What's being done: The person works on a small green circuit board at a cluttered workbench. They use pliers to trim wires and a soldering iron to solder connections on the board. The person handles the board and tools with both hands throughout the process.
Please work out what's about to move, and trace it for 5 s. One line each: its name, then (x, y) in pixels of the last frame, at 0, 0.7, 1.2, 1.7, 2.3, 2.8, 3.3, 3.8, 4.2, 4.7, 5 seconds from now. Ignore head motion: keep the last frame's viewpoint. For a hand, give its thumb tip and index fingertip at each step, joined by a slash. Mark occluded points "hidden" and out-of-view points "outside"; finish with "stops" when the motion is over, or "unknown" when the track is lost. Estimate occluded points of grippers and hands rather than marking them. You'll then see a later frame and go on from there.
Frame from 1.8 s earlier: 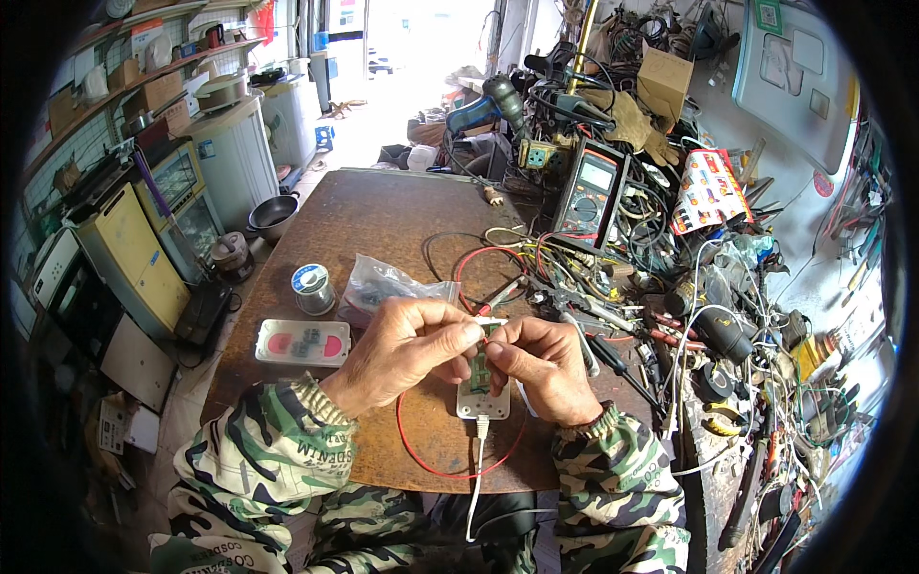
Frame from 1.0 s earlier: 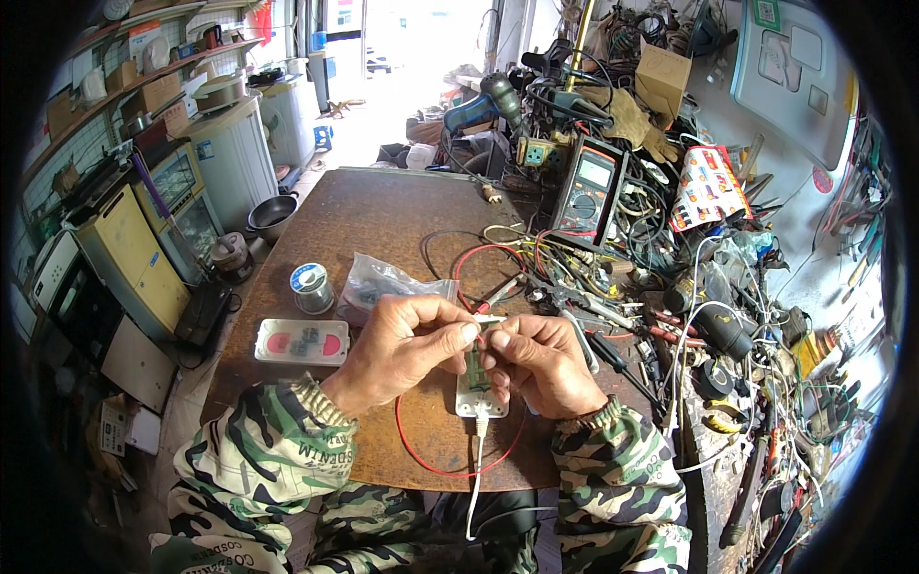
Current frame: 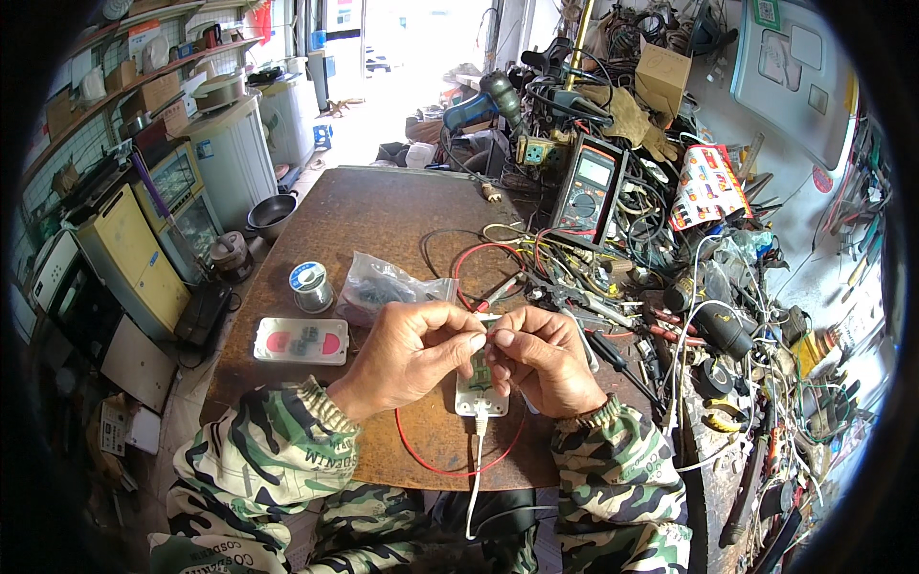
right hand: (505, 330)/(498, 339) (498, 341)/(495, 336) (493, 352)/(494, 339) (501, 345)/(498, 333) (496, 355)/(494, 341) (496, 359)/(492, 343) (492, 354)/(507, 337) (487, 354)/(500, 338) (485, 351)/(498, 340) (489, 344)/(499, 338) (487, 343)/(497, 338)

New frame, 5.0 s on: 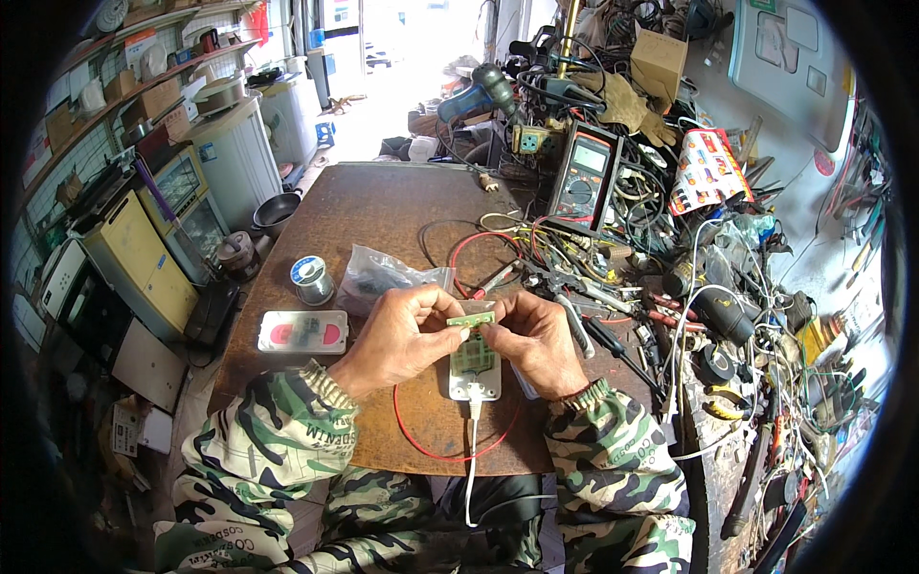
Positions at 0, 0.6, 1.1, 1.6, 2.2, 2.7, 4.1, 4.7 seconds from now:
small green circuit board: (471, 320) (468, 319) (467, 320) (464, 319) (472, 324) (474, 321) (461, 361) (479, 386)
white plastic casing with cord: (475, 360) (475, 360) (475, 360) (475, 360) (475, 360) (475, 360) (475, 360) (520, 368)
thin red wire: (442, 458) (441, 458) (441, 458) (440, 457) (442, 458) (442, 458) (430, 453) (407, 350)
left hand: (466, 333)/(460, 324) (465, 333)/(459, 322) (464, 332)/(466, 321) (463, 328)/(463, 320) (466, 334)/(470, 321) (467, 338)/(468, 318) (437, 356)/(434, 338) (449, 399)/(452, 388)
right hand: (481, 330)/(491, 325) (479, 330)/(489, 326) (480, 328)/(488, 326) (482, 341)/(487, 326) (479, 336)/(480, 327) (483, 330)/(482, 326) (477, 375)/(484, 362) (476, 426)/(472, 407)

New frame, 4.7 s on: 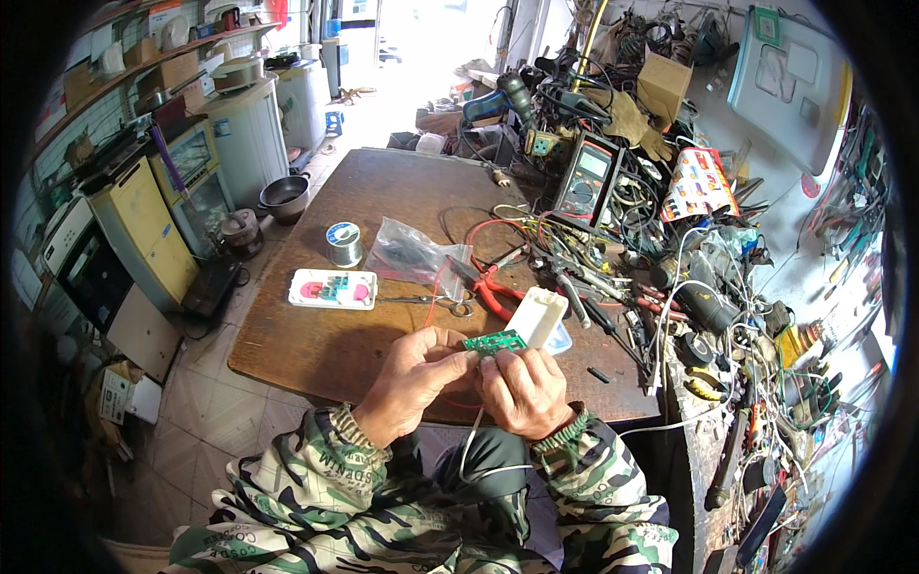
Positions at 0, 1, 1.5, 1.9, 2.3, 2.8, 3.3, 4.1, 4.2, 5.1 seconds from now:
white plastic casing with cord: (534, 321) (559, 302) stops
thin red wire: (434, 307) (456, 410) stops
left hand: (468, 352)/(469, 345) (481, 345)/(478, 324) (476, 347)/(474, 324) (475, 349)/(474, 325) (475, 348)/(474, 324) (482, 352)/(480, 328) (487, 354)/(486, 332) (484, 354)/(485, 335) stops
right hand: (488, 380)/(487, 361) (499, 374)/(501, 356) (495, 377)/(497, 356) (521, 364)/(528, 355) (517, 356)/(532, 353) (501, 357)/(541, 331) (501, 355)/(540, 330) (507, 351)/(543, 336) (506, 350)/(540, 336) (503, 347)/(535, 331)

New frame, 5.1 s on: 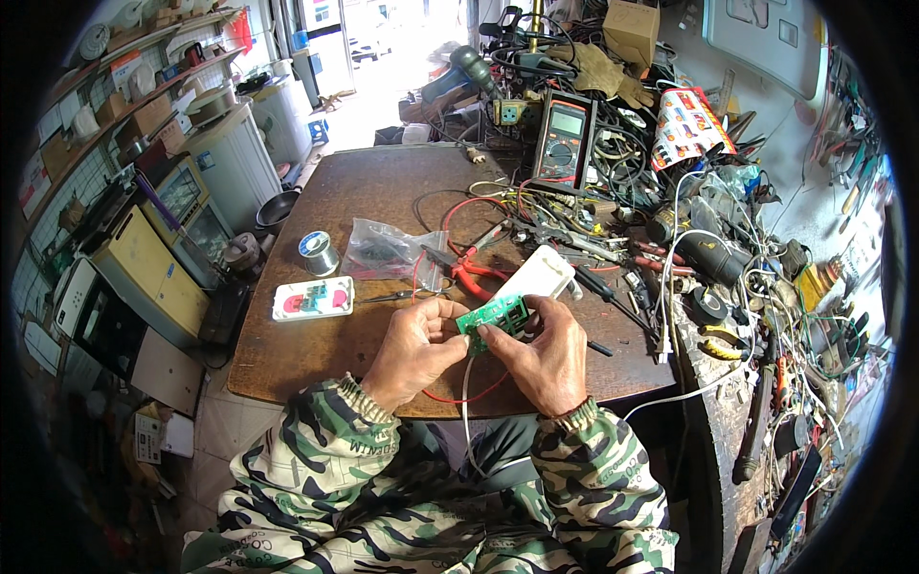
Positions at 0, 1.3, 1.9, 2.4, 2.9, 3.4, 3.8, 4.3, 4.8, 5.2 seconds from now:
thin red wire: (448, 400) (451, 402) (448, 400) (448, 402) (448, 403) (450, 405) (449, 405) (427, 395) stops
left hand: (466, 340)/(468, 315) (471, 338)/(470, 316) (463, 337)/(463, 313) (464, 338)/(465, 314) (474, 343)/(472, 315) (482, 350)/(481, 318) (481, 346)/(478, 316) (412, 283)/(410, 275) (314, 224)/(314, 218) (381, 302)/(378, 290)
right hand: (487, 332)/(523, 310) (540, 320)/(550, 303) (555, 327)/(562, 316) (558, 328)/(562, 319) (558, 327)/(562, 321) (560, 328)/(563, 323) (527, 354)/(533, 326) (506, 368)/(507, 335) (518, 364)/(534, 313) (532, 354)/(548, 316)

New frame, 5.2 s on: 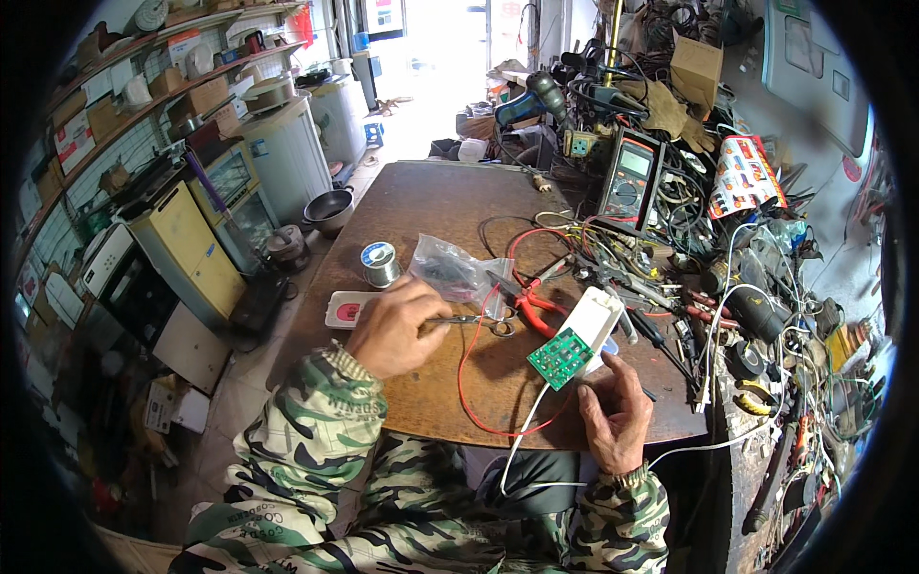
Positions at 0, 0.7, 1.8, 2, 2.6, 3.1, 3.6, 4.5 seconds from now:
small green circuit board: (560, 359) (551, 363) (550, 358) (541, 365) stops
white plastic casing with cord: (590, 324) (588, 323) (572, 316) (567, 319) (573, 325) stops
spool of solder wire: (381, 264) (376, 257) (397, 264) (392, 265) (405, 270) stops
left hand: (441, 322)/(440, 309) (464, 263)/(467, 262) (535, 359)/(534, 353) (534, 354)/(535, 345) (489, 324)/(485, 322) (476, 307)/(470, 310) (504, 331)/(502, 327) (520, 351)/(517, 345)
right hand: (582, 392)/(603, 356) (561, 399)/(566, 368) (551, 373)/(554, 354) (562, 362)/(562, 353) (736, 433)/(753, 417) unknown

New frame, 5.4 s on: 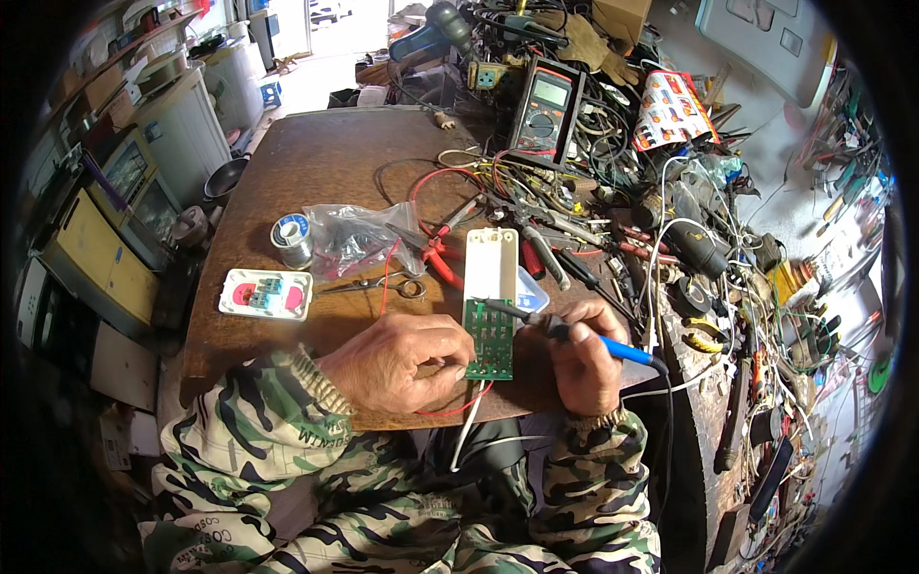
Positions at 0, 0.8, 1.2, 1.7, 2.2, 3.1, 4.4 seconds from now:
small green circuit board: (488, 339) (512, 327) (515, 332) (523, 335) (511, 333) (511, 335) (521, 338)
blue-handled soldering iron: (582, 337) (639, 354) (590, 365) (582, 363) (578, 362) (574, 363) (604, 409)
thin red wire: (439, 413) (454, 425) (453, 432) (454, 429) (435, 424) (446, 429) (446, 429)
left hand: (455, 371)/(461, 362) (495, 363)/(499, 353) (494, 349)/(499, 340) (498, 328)/(504, 321) (454, 318)/(452, 309) (474, 325)/(474, 315) (485, 344)/(496, 338)
right hand: (581, 325)/(574, 317) (649, 353)/(635, 331) (574, 360)/(576, 324) (562, 354)/(570, 320) (557, 356)/(569, 323) (554, 359)/(566, 324) (600, 399)/(603, 388)

